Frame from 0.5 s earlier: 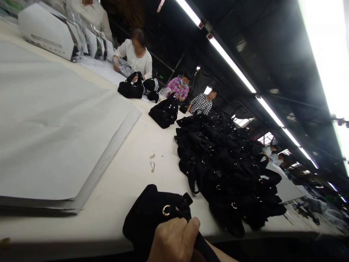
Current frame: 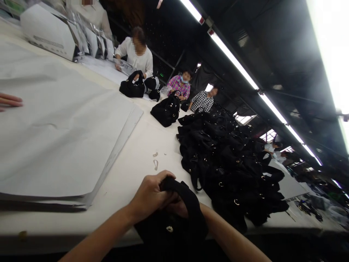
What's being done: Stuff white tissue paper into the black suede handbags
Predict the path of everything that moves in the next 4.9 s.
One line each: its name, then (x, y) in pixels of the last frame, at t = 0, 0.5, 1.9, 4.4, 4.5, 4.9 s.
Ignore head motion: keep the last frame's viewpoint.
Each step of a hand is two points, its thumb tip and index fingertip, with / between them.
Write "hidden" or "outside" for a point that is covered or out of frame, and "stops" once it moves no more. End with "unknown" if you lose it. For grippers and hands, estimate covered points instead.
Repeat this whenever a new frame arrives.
black suede handbag: (172, 222) (166, 213) (169, 207) (157, 206) (155, 205) (151, 206)
left hand: (170, 187)/(174, 180) (157, 170)/(158, 171) unknown
right hand: (165, 209)/(156, 213) (166, 203)/(163, 188) (167, 212)/(160, 207) unknown

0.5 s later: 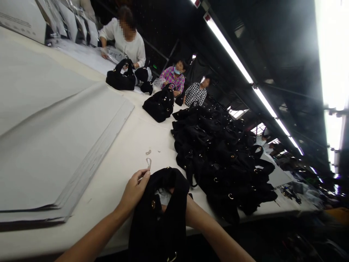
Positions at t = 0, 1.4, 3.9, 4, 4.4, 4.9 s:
black suede handbag: (159, 218) (164, 209) (148, 215) (146, 213) (143, 210) (151, 209)
right hand: (159, 207)/(156, 191) (161, 215)/(153, 210) unknown

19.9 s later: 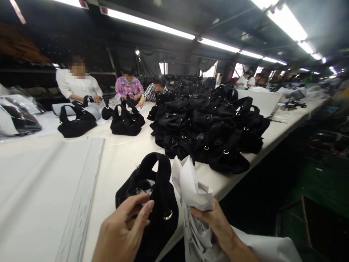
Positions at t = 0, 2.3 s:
black suede handbag: (148, 204) (113, 239)
white tissue paper sheet: (197, 215) (194, 187)
left hand: (151, 200)/(145, 192) (112, 206)/(113, 199)
right hand: (192, 210)/(190, 194) (120, 221)/(119, 226)

